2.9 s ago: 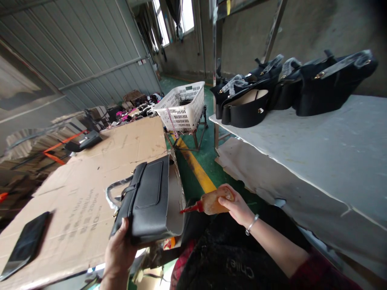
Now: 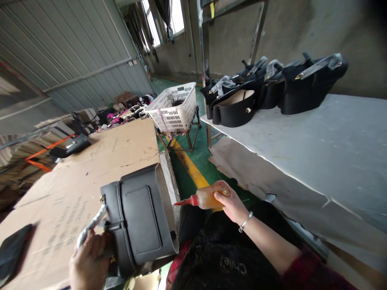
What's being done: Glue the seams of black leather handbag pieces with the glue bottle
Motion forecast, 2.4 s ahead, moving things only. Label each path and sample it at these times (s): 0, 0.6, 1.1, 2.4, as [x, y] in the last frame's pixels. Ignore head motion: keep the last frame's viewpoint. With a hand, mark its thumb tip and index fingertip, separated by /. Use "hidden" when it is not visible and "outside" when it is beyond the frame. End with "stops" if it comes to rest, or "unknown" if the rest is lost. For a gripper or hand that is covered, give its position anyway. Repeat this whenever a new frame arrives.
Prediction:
black leather handbag with front pocket: [139, 221] [138, 221] [138, 219] [136, 210]
glue bottle with red nozzle: [207, 198] [204, 209] [198, 188] [212, 210]
left hand: [97, 230]/[93, 243] [95, 226]/[92, 246] [97, 227]/[93, 245] [91, 215]/[88, 235]
right hand: [213, 194]/[216, 188] [208, 205]/[209, 198] [201, 186]/[206, 180] [220, 205]/[218, 200]

